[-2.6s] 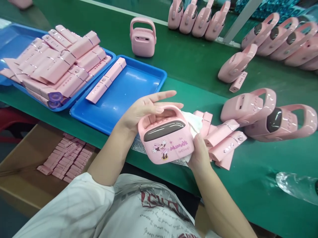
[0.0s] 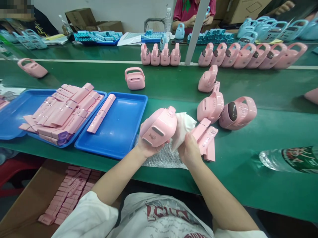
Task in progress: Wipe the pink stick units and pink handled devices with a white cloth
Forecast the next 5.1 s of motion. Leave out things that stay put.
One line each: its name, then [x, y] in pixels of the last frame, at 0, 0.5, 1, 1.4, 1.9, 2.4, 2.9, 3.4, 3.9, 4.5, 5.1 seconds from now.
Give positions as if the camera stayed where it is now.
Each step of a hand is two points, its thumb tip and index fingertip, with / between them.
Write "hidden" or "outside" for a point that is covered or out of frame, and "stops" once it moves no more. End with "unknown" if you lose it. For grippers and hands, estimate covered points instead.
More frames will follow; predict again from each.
white cloth: [182, 128] [184, 138] [175, 129] [169, 132] [182, 123] [172, 144] [174, 144] [162, 143] [159, 142] [159, 143] [178, 133]
pink handled device: [160, 127] [170, 125] [152, 124] [156, 122] [165, 137] [159, 136] [159, 141] [143, 126] [121, 73] [124, 75] [131, 78]
pink handled device: [135, 79] [135, 79] [135, 79] [135, 79] [135, 79] [135, 79] [135, 79] [135, 79] [135, 79] [135, 79] [149, 103]
left hand: [151, 119]/[166, 125] [156, 125]/[158, 113] [149, 123]/[150, 112] [147, 120]/[150, 121] [152, 129]/[159, 120] [149, 129]/[154, 124] [158, 149]/[163, 149] [141, 124]/[146, 121] [120, 62]/[117, 64] [134, 69]/[128, 60] [143, 87]/[150, 86]
right hand: [187, 131]/[175, 120] [188, 120]/[174, 119] [171, 133]/[164, 125] [156, 144]/[155, 129] [180, 124]/[174, 118] [175, 125]/[165, 129] [174, 126]/[168, 129] [166, 132]/[161, 131] [160, 136]/[155, 136] [162, 136]/[155, 137] [188, 127]/[180, 125]

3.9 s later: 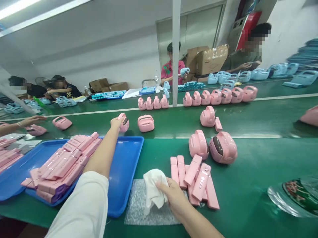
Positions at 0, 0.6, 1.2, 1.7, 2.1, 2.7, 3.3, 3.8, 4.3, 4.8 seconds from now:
white cloth: [155, 188] [155, 189] [170, 176] [167, 168] [152, 180] [159, 171] [158, 175] [166, 177] [172, 171] [164, 180]
pink handled device: [124, 123] [130, 124] [140, 126] stops
pink handled device: [146, 124] [146, 124] [145, 146] [152, 189] [144, 180] [152, 176] [143, 176] [146, 188] [153, 173] [152, 171]
left hand: [124, 115]/[122, 116] [135, 118]/[130, 112] [139, 134]/[145, 132] [147, 176]/[152, 162] [148, 184]/[144, 162] [150, 158]/[151, 152] [141, 166]/[143, 156] [136, 173]/[142, 162] [141, 163]/[145, 157] [143, 163]/[148, 160]
right hand: [155, 181]/[152, 181] [156, 181]/[152, 181] [176, 171]/[172, 166] [166, 174]/[163, 165] [151, 206]/[139, 189] [158, 179]/[153, 161] [152, 190]/[151, 167] [166, 186]/[155, 176] [170, 180]/[163, 169] [151, 204]/[148, 182]

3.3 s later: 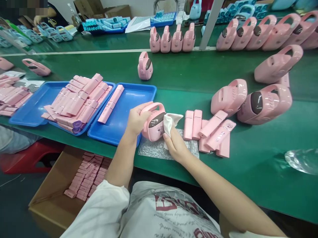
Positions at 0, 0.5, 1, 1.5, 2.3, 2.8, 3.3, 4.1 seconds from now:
white cloth: [171, 124] [183, 125] [190, 120] [179, 128] [174, 143] [200, 122] [200, 121] [175, 84]
pink handled device: [154, 123] [158, 133] [164, 122] [164, 119] [164, 123] [152, 114] [152, 116] [148, 114]
pink stick unit: [214, 124] [214, 124] [214, 124] [214, 124] [214, 124] [214, 124] [211, 118] [173, 76]
left hand: [152, 113]/[155, 104] [148, 117]/[155, 107] [152, 111]/[156, 105] [154, 110]/[160, 108] [154, 115]/[150, 103] [145, 109]/[141, 101] [154, 114]/[153, 107] [154, 117]/[158, 110]
right hand: [163, 135]/[164, 116] [183, 133]/[167, 124] [187, 128]/[178, 119] [162, 146]/[160, 128] [183, 119]/[170, 122] [192, 125]/[199, 131] [193, 127]/[199, 123] [170, 78]/[173, 78]

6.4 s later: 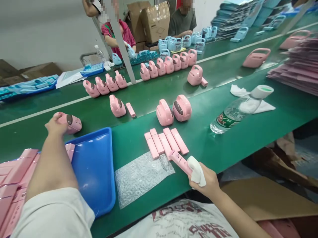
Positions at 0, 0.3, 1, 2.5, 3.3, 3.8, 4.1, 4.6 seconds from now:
white cloth: [197, 171] [196, 171] [155, 168] [149, 181] [146, 186] [150, 181] [154, 163] [147, 150]
pink handled device: [70, 123] [76, 122] [97, 121] stops
pink stick unit: [182, 163] [181, 163] [135, 154] [104, 121] stops
pink stick unit: [70, 151] [70, 151] [70, 151] [97, 154] [126, 151] [122, 161] [135, 161] [135, 161]
right hand: [192, 172]/[192, 173] [192, 173]/[193, 174] [149, 171]/[148, 168] [145, 183]/[150, 184] [150, 187]/[149, 188] [144, 182]/[150, 184] [151, 151]/[147, 157] [150, 178]/[139, 171]

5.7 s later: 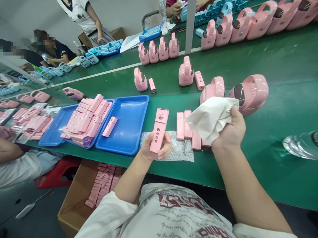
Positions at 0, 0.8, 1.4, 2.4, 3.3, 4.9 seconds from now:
white cloth: [210, 118] [227, 115] [216, 118] [216, 118] [186, 127] [165, 137]
pink stick unit: [159, 130] [199, 130] [195, 128] stops
pink stick unit: [110, 126] [110, 126] [118, 126] [155, 118] [172, 138] hidden
left hand: [153, 132]/[167, 144] [200, 130]/[189, 119] [121, 129]/[117, 126] [158, 123]/[153, 116] [166, 137]/[176, 124] [165, 119]/[179, 128]
right hand: [234, 108]/[225, 102] [252, 107]/[244, 98] [235, 109]/[229, 102] [230, 108]/[223, 103] [178, 139]/[176, 127] [167, 163]/[156, 152]

